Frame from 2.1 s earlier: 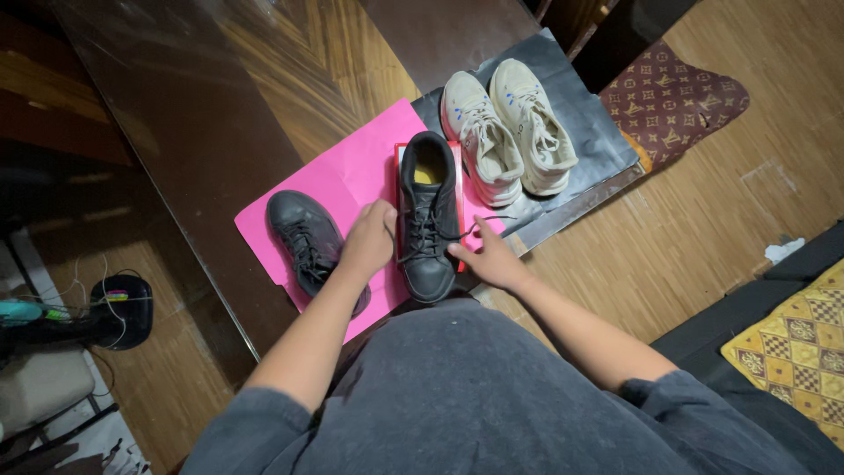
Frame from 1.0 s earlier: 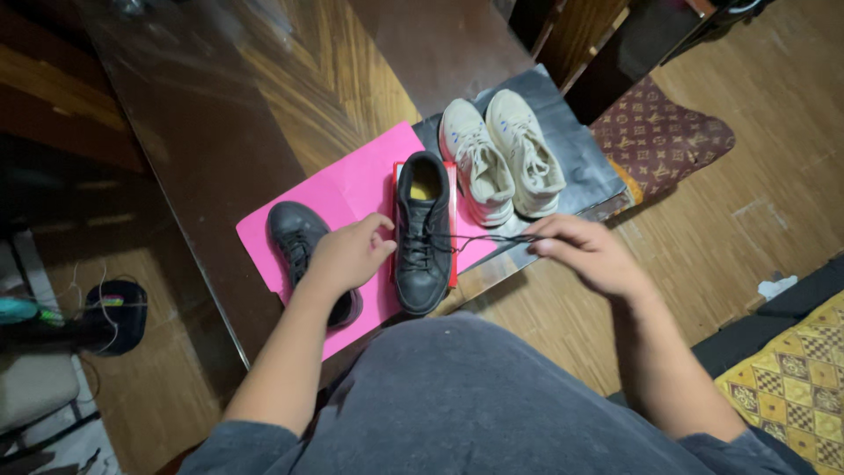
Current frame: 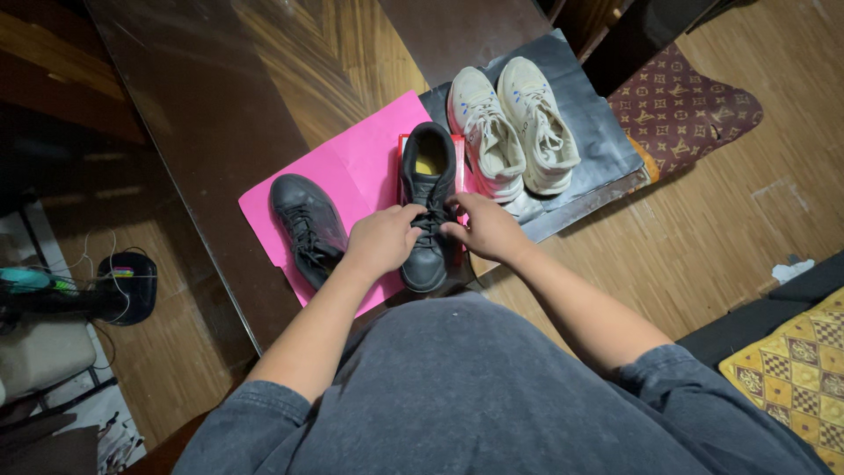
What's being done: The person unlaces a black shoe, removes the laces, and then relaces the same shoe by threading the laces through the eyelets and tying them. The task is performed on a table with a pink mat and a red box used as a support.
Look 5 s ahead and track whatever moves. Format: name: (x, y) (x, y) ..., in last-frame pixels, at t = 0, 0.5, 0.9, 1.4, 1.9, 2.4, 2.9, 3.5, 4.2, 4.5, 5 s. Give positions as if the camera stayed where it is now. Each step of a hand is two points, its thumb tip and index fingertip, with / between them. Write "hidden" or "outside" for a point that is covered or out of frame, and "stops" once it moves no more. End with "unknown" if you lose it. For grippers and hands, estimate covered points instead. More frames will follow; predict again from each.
left hand: (419, 232)/(421, 211) (423, 224)/(423, 205) (440, 206)/(430, 190) (359, 211)/(363, 205) (381, 251)/(389, 244) (473, 276)/(478, 268) (422, 220)/(419, 198) (422, 194)/(417, 194) (432, 203)/(423, 202) (438, 214)/(433, 216) (411, 217)/(402, 203)
right hand: (447, 226)/(453, 206) (444, 227)/(456, 215) (437, 237)/(456, 234) (438, 236)/(450, 220) (509, 162)/(512, 182) (441, 211)/(437, 227) (524, 247)/(513, 241) (442, 209)/(452, 211) (437, 217)/(440, 217) (441, 221)/(443, 226) (444, 207)/(444, 217)

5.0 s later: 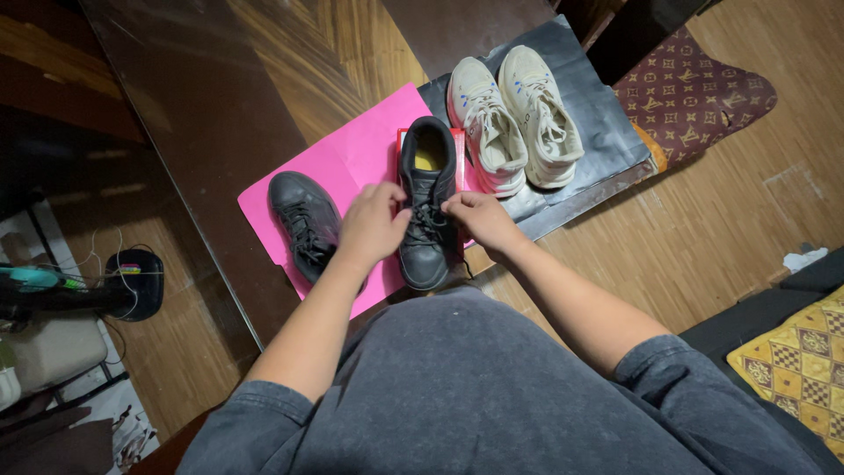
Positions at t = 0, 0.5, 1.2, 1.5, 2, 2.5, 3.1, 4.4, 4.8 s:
black shoelace: (425, 219) (424, 218) (423, 218) (426, 217) (439, 221) (440, 224) (447, 237) (424, 232) (435, 236)
left hand: (410, 218)/(402, 203) (400, 194)/(397, 192) (410, 199)/(405, 196) (417, 200)/(406, 194) (443, 209)/(448, 221) (437, 216)/(445, 227) (446, 239)/(445, 246) (328, 267)/(331, 255) (420, 234)/(406, 220)
right hand: (445, 206)/(444, 216) (451, 216)/(451, 225) (444, 208)/(450, 217) (445, 208)/(449, 215) (449, 213)/(452, 222) (448, 213)/(446, 222) (450, 219)/(452, 237) (439, 261)/(444, 231) (469, 233)/(469, 225)

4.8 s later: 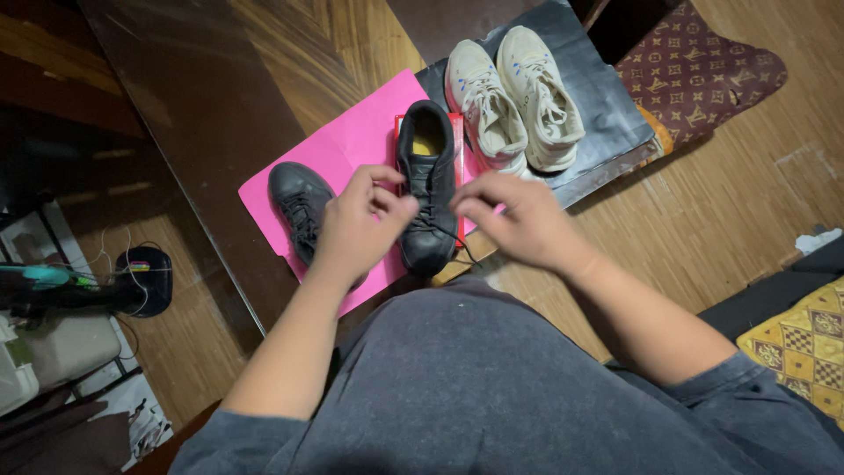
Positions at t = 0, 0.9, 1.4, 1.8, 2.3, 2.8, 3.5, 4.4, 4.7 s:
black shoelace: (427, 214) (414, 202) (366, 299) (413, 206) (412, 204) (412, 204) (420, 219) (428, 212) (430, 204)
left hand: (412, 212)/(399, 199) (262, 158)/(272, 175) (450, 214)/(461, 181) (422, 211)/(407, 185) (356, 228)/(352, 206) (261, 248)/(256, 229) (293, 298)/(295, 290) (415, 200)/(407, 212) (416, 200)/(413, 213)
right hand: (461, 209)/(461, 202) (524, 259)/(525, 249) (394, 343)/(395, 328) (399, 314)/(392, 302) (442, 234)/(440, 220) (454, 226)/(464, 219) (517, 205)/(521, 188) (458, 204)/(463, 210) (555, 178)/(549, 183)

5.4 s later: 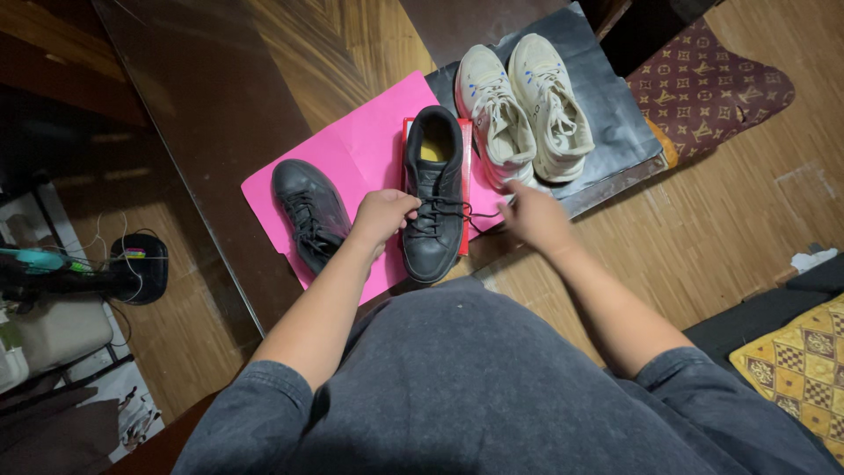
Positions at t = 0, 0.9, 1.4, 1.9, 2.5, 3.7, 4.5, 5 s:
black shoelace: (435, 212) (423, 207) (419, 211) (421, 223) (426, 217) (431, 213) stops
left hand: (417, 203)/(418, 209) (413, 201)/(417, 216) (413, 210)/(415, 218) (426, 235)/(420, 237) (420, 205)/(425, 217) (410, 219)/(415, 227) (422, 212)/(432, 222) (414, 230)/(425, 236)
right hand: (498, 207)/(505, 193) (423, 215)/(424, 206) (430, 220)/(421, 213) (417, 217)/(423, 223) (426, 229)/(432, 227) (473, 237)/(469, 226) (433, 261)/(431, 257) (463, 241)/(472, 245)

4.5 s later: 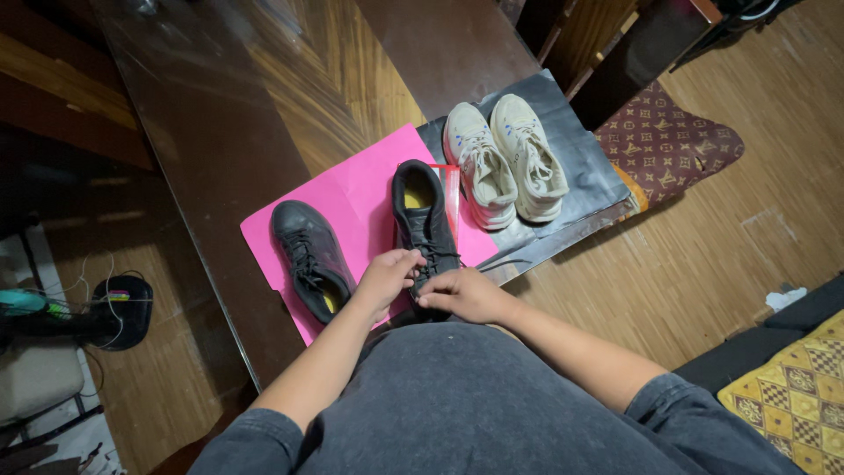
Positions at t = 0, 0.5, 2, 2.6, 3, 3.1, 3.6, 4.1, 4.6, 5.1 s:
black leather shoe: (423, 235) (426, 241) (429, 190) stops
black shoelace: (426, 257) (427, 259) (428, 208) (430, 224) (431, 217) (429, 215) (431, 211) (418, 205) (422, 209) (422, 215)
left hand: (415, 254)/(424, 263) (407, 272)/(417, 277) (416, 252)/(423, 253) (423, 358)/(436, 342) (440, 322)/(452, 284) (428, 287)/(433, 250) (411, 231)/(421, 221) (310, 203)/(315, 196) (307, 200)/(310, 193) (340, 199)/(335, 170)
right hand: (425, 302)/(424, 298) (454, 282)/(463, 286) (447, 248)/(455, 256) (418, 291)/(414, 251) (466, 251)/(457, 247) (504, 231)/(491, 233) (451, 296)/(429, 275) (434, 217)/(448, 204) (456, 209)/(462, 214) (447, 221)/(458, 218)

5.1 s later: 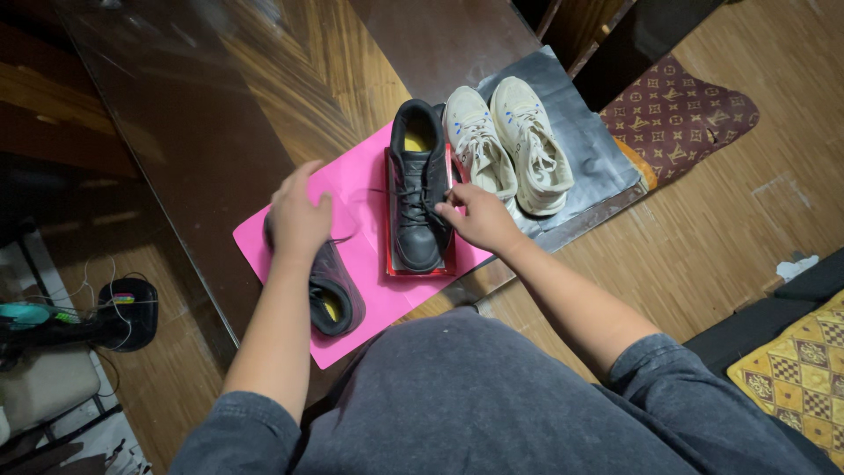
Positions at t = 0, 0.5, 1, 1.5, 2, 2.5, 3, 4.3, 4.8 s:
left hand: (327, 193)/(320, 163) (406, 170)/(402, 155) (404, 164)/(400, 154) (403, 164)/(397, 156) (404, 165)/(398, 157) (397, 180)/(390, 159) (387, 194)/(388, 191) (345, 181)/(339, 181) (415, 199)/(409, 191)
right hand: (440, 208)/(451, 204) (431, 193)/(432, 189) (437, 199)/(432, 185) (438, 186)/(443, 183) (436, 194)/(433, 183) (436, 191)/(440, 187) (438, 190)/(442, 187) (433, 211)/(442, 209) (413, 247)/(411, 240)

